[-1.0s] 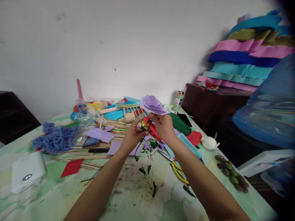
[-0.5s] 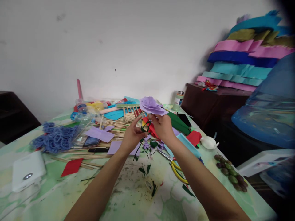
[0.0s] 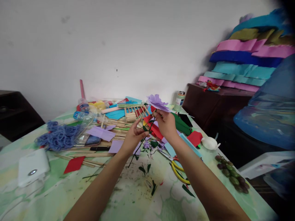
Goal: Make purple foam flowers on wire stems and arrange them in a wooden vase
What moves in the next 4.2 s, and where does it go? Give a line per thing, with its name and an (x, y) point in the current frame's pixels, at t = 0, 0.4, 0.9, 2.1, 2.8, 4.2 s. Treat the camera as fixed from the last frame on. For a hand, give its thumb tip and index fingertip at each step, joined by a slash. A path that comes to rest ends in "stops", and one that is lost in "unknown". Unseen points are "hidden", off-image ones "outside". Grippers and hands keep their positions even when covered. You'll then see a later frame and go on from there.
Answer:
purple flower on green wire stem: (155, 114) (158, 113) (146, 111) (155, 105) (173, 109) (161, 114)
left hand: (150, 132)/(141, 118) (148, 136)/(144, 129) (141, 136)/(141, 136) (154, 136)/(154, 135) (157, 144)/(156, 142) (155, 145)/(154, 146)
right hand: (156, 113)/(152, 117) (158, 111)/(154, 114) (150, 121)/(153, 116) (154, 134)/(152, 132) (163, 128)/(161, 130) (154, 138)/(154, 141)

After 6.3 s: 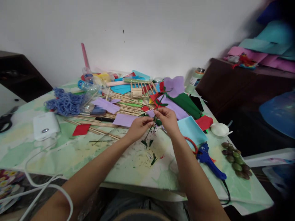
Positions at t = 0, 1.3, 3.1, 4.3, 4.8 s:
purple flower on green wire stem: (166, 93) (127, 79) (103, 82) (127, 103) (117, 107)
small green leaf: (151, 142) (151, 142) (151, 142) (153, 145) (155, 147)
left hand: (154, 123)/(155, 122) (142, 113)/(138, 113) (128, 104)/(126, 103) (132, 113)/(129, 111) (129, 118)/(123, 109)

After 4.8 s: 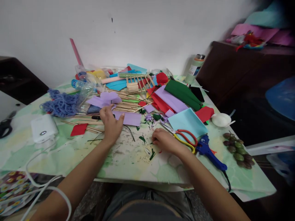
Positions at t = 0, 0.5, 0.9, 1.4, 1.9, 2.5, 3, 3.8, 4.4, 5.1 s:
small green leaf: (142, 139) (142, 139) (146, 132) (154, 127) (155, 128) (160, 123) (159, 124) (159, 127) (154, 127) (154, 130)
small green leaf: (152, 142) (153, 138) (157, 135) (157, 127) (157, 128) (162, 123) (161, 125) (160, 128) (159, 130) (159, 141)
left hand: (124, 114)/(116, 106) (142, 139)/(142, 138) (145, 133)/(145, 133) (154, 127)/(154, 127) (155, 129)/(156, 129) (162, 126)/(160, 124) (160, 124)/(158, 124) (160, 128)/(158, 125) (157, 128)/(155, 125) (156, 130)/(153, 128)
right hand: (156, 141)/(154, 144) (156, 139)/(151, 139) (158, 135)/(155, 136) (159, 128)/(158, 129) (157, 127)/(157, 127) (163, 123)/(163, 123) (164, 125)/(162, 125) (162, 128)/(160, 128) (161, 131)/(159, 131) (207, 157)/(210, 148)

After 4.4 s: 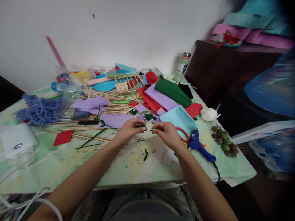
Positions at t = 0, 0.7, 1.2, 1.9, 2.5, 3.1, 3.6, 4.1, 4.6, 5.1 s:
blue hot glue gun: (198, 144) (198, 144) (186, 154) (156, 155) (156, 154) (181, 137) stops
small green leaf: (146, 128) (146, 130) (147, 131) (146, 131) (146, 131) (136, 122) (139, 125) (141, 127) (143, 129) (143, 130)
small green leaf: (151, 130) (153, 141) (153, 141) (153, 141) (153, 141) (153, 141) (151, 141) (152, 134) (146, 130) (147, 131)
left hand: (148, 128)/(146, 125) (147, 131)/(144, 128) (148, 132)/(146, 129) (147, 132)/(145, 129) (146, 131)/(145, 129) (136, 121)/(133, 119) (140, 125)/(138, 123) (142, 127)/(140, 125) (144, 129)/(142, 126) (144, 129)/(143, 126)
right hand: (153, 131)/(151, 131) (199, 151)/(201, 142) (191, 165)/(189, 150) (161, 163)/(159, 156) (158, 161)/(159, 156) (180, 143)/(185, 137) (156, 139)/(155, 140) (155, 135)/(154, 138) (149, 131)/(146, 130) (149, 132)/(146, 126)

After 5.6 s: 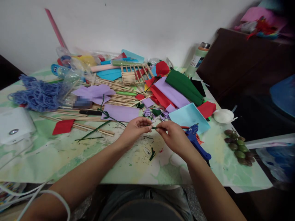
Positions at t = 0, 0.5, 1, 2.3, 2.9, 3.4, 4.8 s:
purple flower on green wire stem: (101, 99) (101, 99) (101, 99) (101, 99) (99, 100) (100, 100) (94, 100)
blue hot glue gun: (195, 139) (195, 139) (195, 139) (195, 139) (195, 139) (195, 139) (206, 135)
small green leaf: (153, 128) (153, 128) (153, 127) (148, 122) (86, 131) (96, 128) (111, 135)
small green leaf: (155, 128) (155, 128) (155, 128) (152, 124) (87, 132) (94, 129) (112, 136)
left hand: (154, 127)/(152, 123) (154, 128)/(152, 123) (154, 127)/(152, 123) (146, 122)/(144, 116) (81, 131)/(75, 123) (92, 128)/(90, 124) (109, 135)/(108, 133)
right hand: (157, 129)/(154, 130) (157, 128)/(155, 132) (157, 128)/(156, 133) (164, 119)/(162, 122) (115, 119)/(119, 120) (120, 118)/(120, 119) (203, 145)/(207, 140)

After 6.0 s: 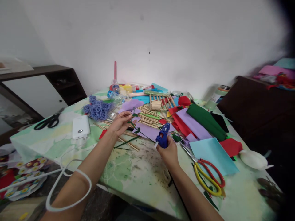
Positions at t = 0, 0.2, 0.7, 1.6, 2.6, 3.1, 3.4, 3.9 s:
purple flower on green wire stem: (133, 112) (139, 109) (156, 103) (164, 98) stops
blue hot glue gun: (163, 136) (168, 137) (173, 140) (185, 171) (177, 168) (176, 165) (176, 164) (175, 162)
small green leaf: hidden hidden (155, 108) (163, 101) (161, 100) stops
small green leaf: hidden hidden (160, 105) (169, 98) (165, 106) stops
left hand: (133, 116)/(130, 114) (138, 112)/(135, 109) (155, 110)/(156, 102) (163, 102)/(164, 94) (163, 103)/(164, 93) (163, 102)/(165, 91) (163, 103)/(167, 91) (163, 101)/(165, 93)
right hand: (156, 144)/(161, 140) (159, 146)/(164, 142) (165, 147)/(170, 144) (185, 189)/(188, 186) (175, 181)/(182, 184) (175, 176)/(180, 179) (174, 174)/(180, 179) (171, 171)/(179, 176)

